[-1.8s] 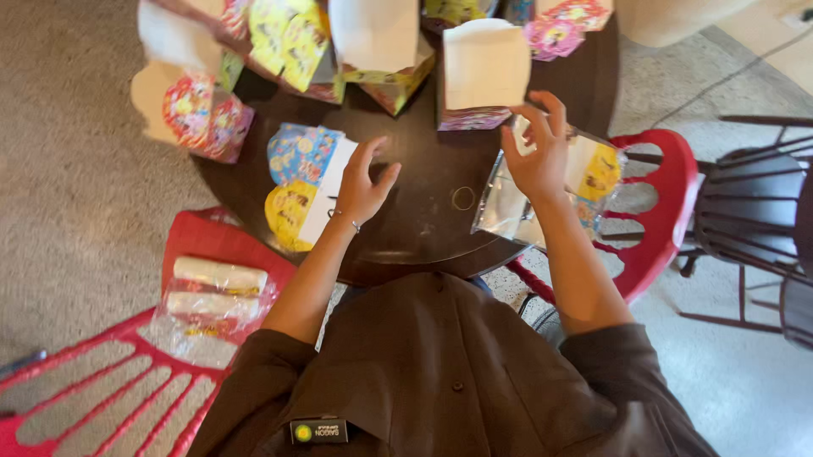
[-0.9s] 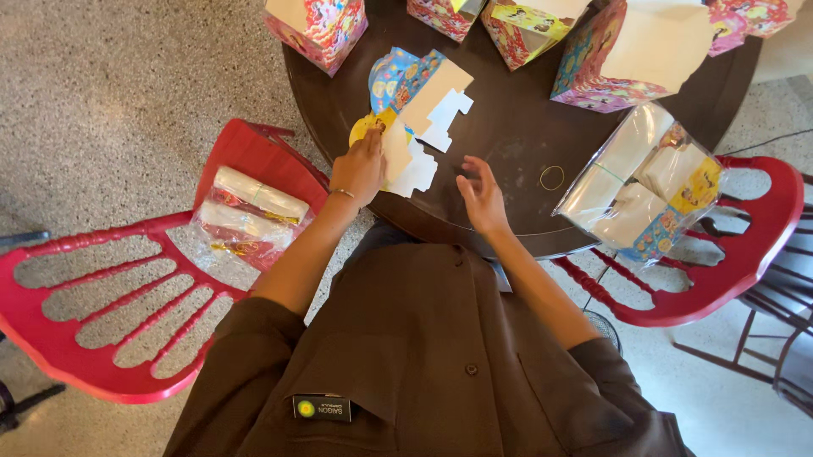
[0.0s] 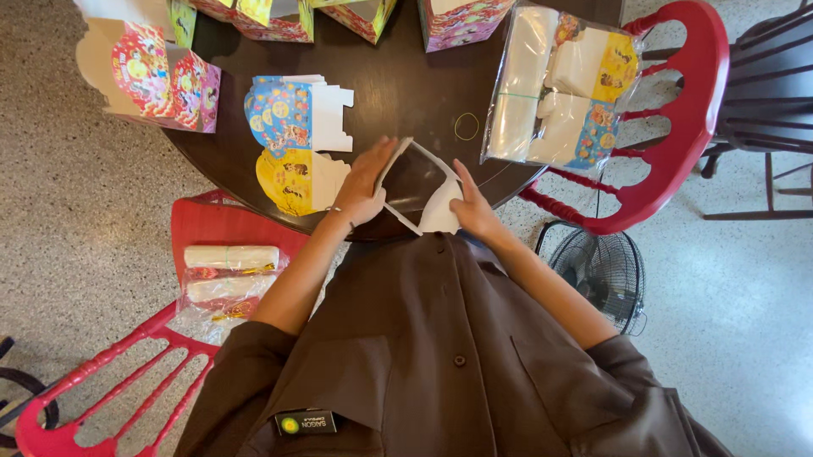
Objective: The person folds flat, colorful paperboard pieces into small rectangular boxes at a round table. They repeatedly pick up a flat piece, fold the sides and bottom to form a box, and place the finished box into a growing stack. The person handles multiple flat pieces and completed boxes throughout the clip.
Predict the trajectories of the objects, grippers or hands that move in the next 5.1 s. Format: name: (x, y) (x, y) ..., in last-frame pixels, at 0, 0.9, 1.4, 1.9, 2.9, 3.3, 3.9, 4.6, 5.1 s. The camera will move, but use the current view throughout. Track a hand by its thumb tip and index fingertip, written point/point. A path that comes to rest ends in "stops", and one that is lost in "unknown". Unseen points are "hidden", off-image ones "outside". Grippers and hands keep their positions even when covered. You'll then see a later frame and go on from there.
colorful cartoon paperboard box: (420, 187) (401, 171) (409, 182) (415, 186) (406, 183) (393, 184) (401, 177) (398, 173) (397, 154)
left hand: (380, 186)/(395, 138) (380, 177)/(364, 146) (375, 204)/(378, 189) (400, 214)/(401, 184) (363, 176)/(343, 148) (387, 190)/(345, 163) (394, 186)/(351, 153) (389, 209)/(369, 177) (395, 172)/(365, 145)
right hand: (453, 204)/(455, 159) (444, 162)/(443, 156) (440, 166)/(422, 149) (451, 171)/(432, 161) (451, 148)/(448, 135) (418, 177)/(430, 170) (420, 168)/(433, 161) (429, 205)/(425, 177) (417, 168)/(427, 179)

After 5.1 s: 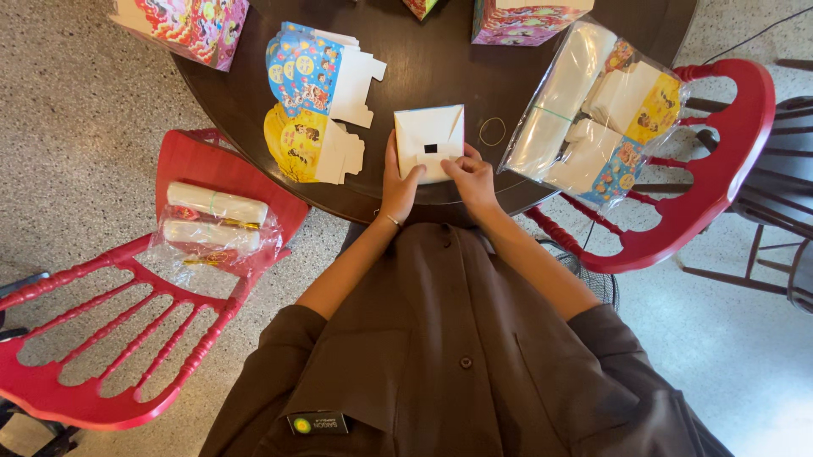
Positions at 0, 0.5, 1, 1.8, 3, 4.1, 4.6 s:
colorful cartoon paperboard box: (429, 143) (428, 143) (430, 148) (419, 186) (443, 186) (435, 179) (467, 167)
left hand: (424, 162)/(398, 126) (418, 152)/(394, 127) (423, 163)/(391, 131) (399, 177)/(412, 173) (401, 191)/(417, 170) (406, 160)/(405, 148) (422, 122)/(433, 115)
right hand: (445, 162)/(452, 176) (442, 153)/(465, 150) (446, 156)/(465, 119) (442, 184)/(461, 153) (471, 163)/(481, 133) (448, 175)/(465, 138) (496, 153)/(480, 144)

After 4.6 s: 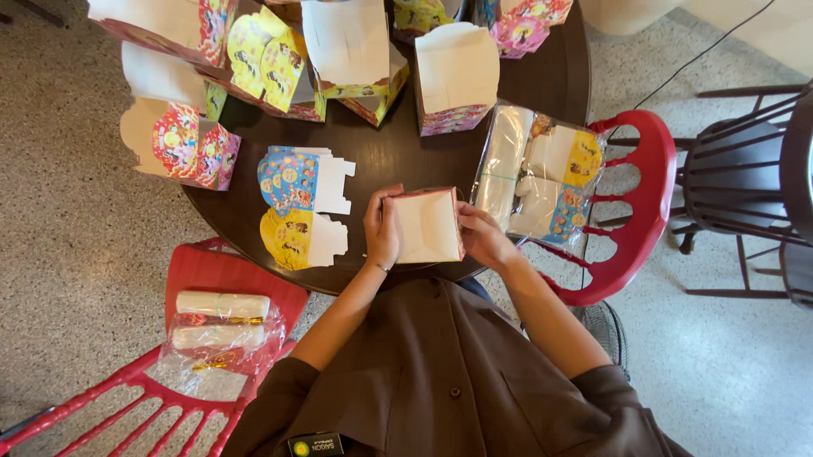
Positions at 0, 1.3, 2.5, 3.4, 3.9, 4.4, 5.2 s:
colorful cartoon paperboard box: (426, 226) (468, 75) (468, 75) hidden hidden hidden hidden
colorful cartoon paperboard box: (305, 209) (305, 209) (362, 192) (407, 259) (415, 258) (401, 239) (400, 248)
left hand: (390, 197)/(400, 191) (347, 216)/(298, 190) (340, 239)/(336, 205) (373, 274)/(384, 239) (369, 277)/(376, 269) (367, 242)/(358, 220) (369, 258)/(377, 232)
right hand: (458, 213)/(443, 207) (401, 205)/(394, 192) (398, 229)/(421, 188) (447, 265)/(436, 226) (453, 283)/(442, 238) (439, 245)/(439, 234) (430, 245)/(419, 233)

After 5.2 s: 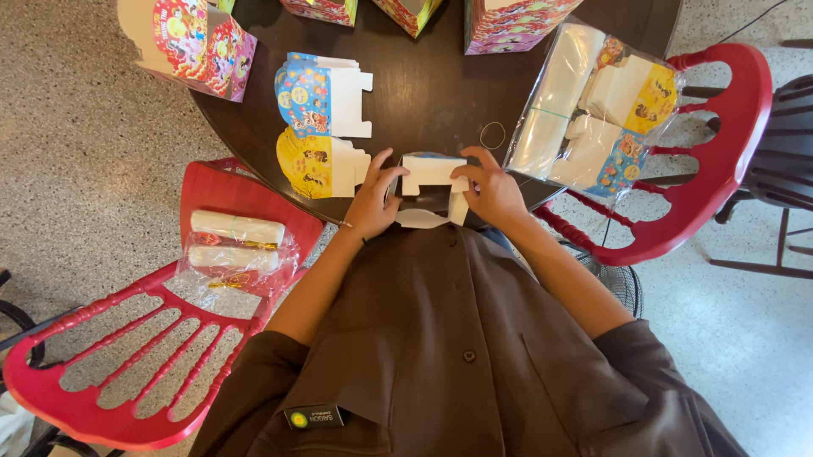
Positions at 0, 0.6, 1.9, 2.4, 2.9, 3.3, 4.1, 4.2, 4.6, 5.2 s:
colorful cartoon paperboard box: (431, 189) (426, 198) (422, 188) (420, 180) (422, 182) (425, 187) (428, 164) (430, 159) stops
left hand: (396, 198)/(407, 170) (426, 180)/(429, 149) (373, 182)/(365, 154) (405, 185)/(380, 150) (412, 184)/(376, 145) (411, 190)/(386, 151) (416, 190)/(410, 198) (416, 179)/(408, 193) (420, 171)/(399, 149) (427, 167)/(404, 149)
right hand: (464, 189)/(453, 174) (439, 183)/(446, 156) (466, 174)/(468, 164) (436, 187)/(456, 190) (439, 177)/(460, 185) (446, 175)/(460, 183) (443, 192)/(442, 191) (445, 178)/(444, 183) (445, 172)/(456, 186) (451, 156)/(466, 143)

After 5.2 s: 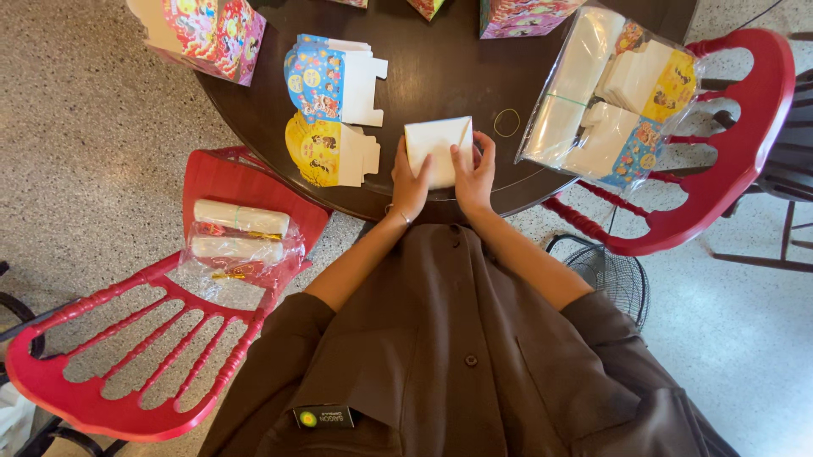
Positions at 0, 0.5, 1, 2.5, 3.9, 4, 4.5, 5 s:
colorful cartoon paperboard box: (440, 151) (457, 150) (457, 170) (448, 160) outside outside outside outside
left hand: (431, 157)/(406, 138) (455, 113)/(448, 81) (447, 144)/(447, 137) (426, 147)/(423, 138) outside outside (557, 3)/outside (505, 9)/outside
right hand: (455, 146)/(470, 132) (492, 149)/(519, 125) (477, 159)/(495, 134) (474, 149)/(479, 121) outside outside outside outside

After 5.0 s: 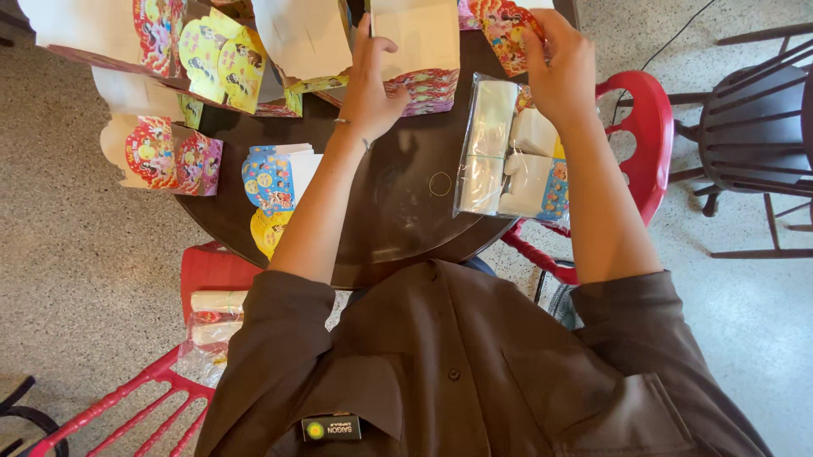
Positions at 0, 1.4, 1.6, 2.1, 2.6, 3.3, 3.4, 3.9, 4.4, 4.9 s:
colorful cartoon paperboard box: (513, 33) (500, 65) (530, 7) (415, 23) (416, 25) (432, 46) (432, 46) (415, 47) (430, 19) (435, 26)
stack of nested pink boxes: (418, 66) (418, 66) (418, 66) (418, 66) (418, 66) (418, 66) (418, 66) (405, 65) (398, 27) (406, 7)
left hand: (397, 87)/(391, 53) (407, 116)/(381, 82) (414, 110)/(371, 63) (411, 96)/(361, 47) (413, 94)/(366, 43) (324, 195)/(314, 182) (358, 185)/(346, 164) (410, 135)/(388, 98) (427, 135)/(397, 92) (420, 145)/(410, 101)
right hand: (531, 35)/(526, 21) (490, 87)/(477, 55) (521, 32)/(516, 20) (434, 74)/(407, 61) (430, 80)/(413, 55) (487, 164)/(484, 153) (478, 137)/(487, 115) (434, 104)/(445, 78) (421, 105)/(471, 54) (421, 104)/(481, 49)

